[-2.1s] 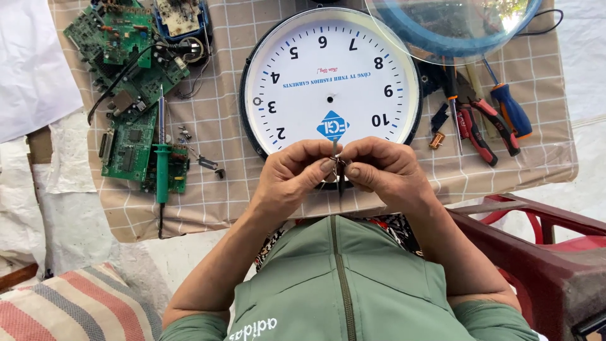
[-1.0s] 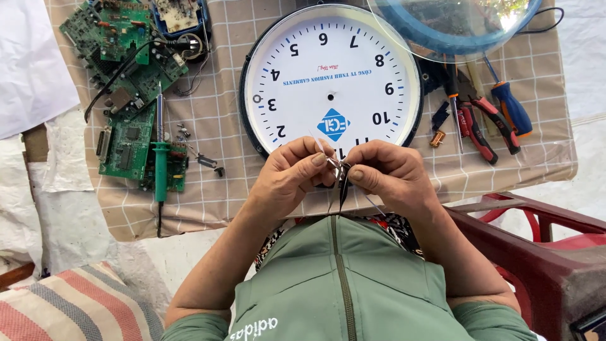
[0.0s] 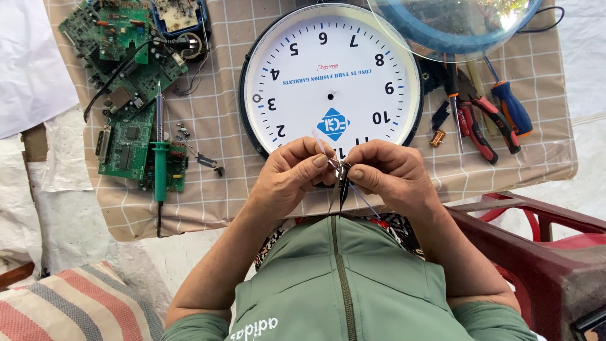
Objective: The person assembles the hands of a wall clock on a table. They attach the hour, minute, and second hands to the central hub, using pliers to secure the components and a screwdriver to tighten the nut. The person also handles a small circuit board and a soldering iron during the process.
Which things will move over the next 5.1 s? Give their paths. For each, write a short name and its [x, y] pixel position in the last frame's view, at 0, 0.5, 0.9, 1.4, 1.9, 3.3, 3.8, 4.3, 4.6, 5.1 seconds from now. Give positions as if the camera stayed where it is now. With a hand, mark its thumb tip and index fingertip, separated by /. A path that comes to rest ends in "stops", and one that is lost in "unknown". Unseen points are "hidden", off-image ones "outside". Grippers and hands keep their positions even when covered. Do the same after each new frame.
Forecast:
bunch of clock hands: [340, 170] [339, 174] [338, 177] [335, 173] [333, 170] [330, 154] [330, 154] [330, 153] [330, 152] [337, 155]
left hand: [323, 157]/[329, 154] [324, 162]/[328, 158] [322, 168]/[328, 164] [321, 164]/[327, 164] [320, 160]/[327, 160] [331, 168]/[327, 139] [328, 161]/[326, 139] [328, 155]/[328, 137] [326, 151]/[327, 134] [332, 148]/[338, 133]
right hand: [352, 169]/[347, 164] [350, 174]/[346, 169] [347, 178]/[341, 171] [343, 172]/[337, 169] [342, 169]/[336, 167] [340, 155]/[336, 153] [338, 154]/[334, 149] [337, 152]/[336, 148] [337, 153]/[336, 149] [344, 151]/[344, 146]

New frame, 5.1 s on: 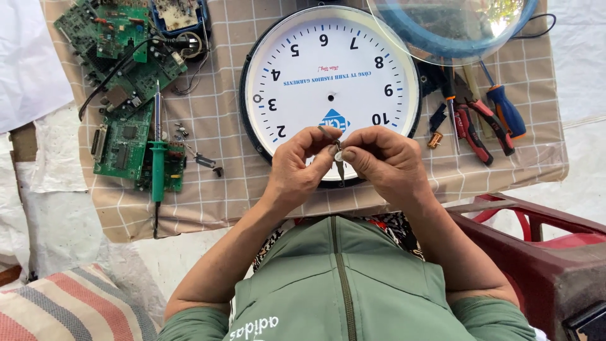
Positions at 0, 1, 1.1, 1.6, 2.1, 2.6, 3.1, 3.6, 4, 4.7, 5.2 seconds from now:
bunch of clock hands: [338, 154] [335, 154] [334, 154] [334, 159] [335, 155] [335, 151] [334, 155] [334, 156] [334, 158] [332, 180] [332, 162]
left hand: [333, 148]/[339, 133] [331, 153]/[333, 142] [332, 154]/[334, 144] [333, 158]/[337, 149] [335, 154]/[337, 144] [330, 150]/[335, 138] [328, 153]/[329, 145] [328, 154]/[326, 150] [330, 157]/[328, 153] [329, 175]/[330, 169] [328, 161]/[327, 153]
right hand: [346, 150]/[345, 146] [334, 157]/[337, 142] [335, 158]/[336, 143] [341, 156]/[331, 147] [339, 155]/[332, 146] [343, 152]/[340, 138] [342, 155]/[342, 141] [343, 152]/[343, 139] [341, 158]/[341, 147] [344, 184]/[338, 181] [331, 163]/[331, 155]

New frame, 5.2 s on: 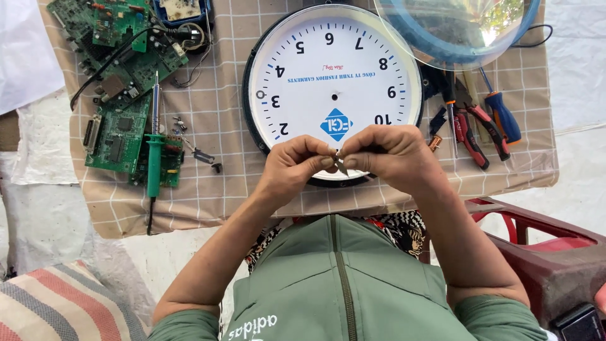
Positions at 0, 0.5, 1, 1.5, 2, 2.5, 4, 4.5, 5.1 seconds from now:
bunch of clock hands: [338, 161] [337, 143] [341, 145] [340, 148] [337, 149] [339, 149] [335, 153] stops
left hand: [333, 159]/[332, 152] [342, 153]/[336, 131] [335, 145]/[339, 139] [333, 150]/[340, 145] [333, 149]/[336, 147] [335, 152]/[339, 149] [334, 151]/[337, 149] stops
right hand: [339, 161]/[339, 154] [339, 142]/[342, 132] [342, 154]/[347, 131] [343, 150]/[343, 139] [344, 151]/[345, 137] [344, 151]/[344, 140] [343, 153]/[337, 142] stops

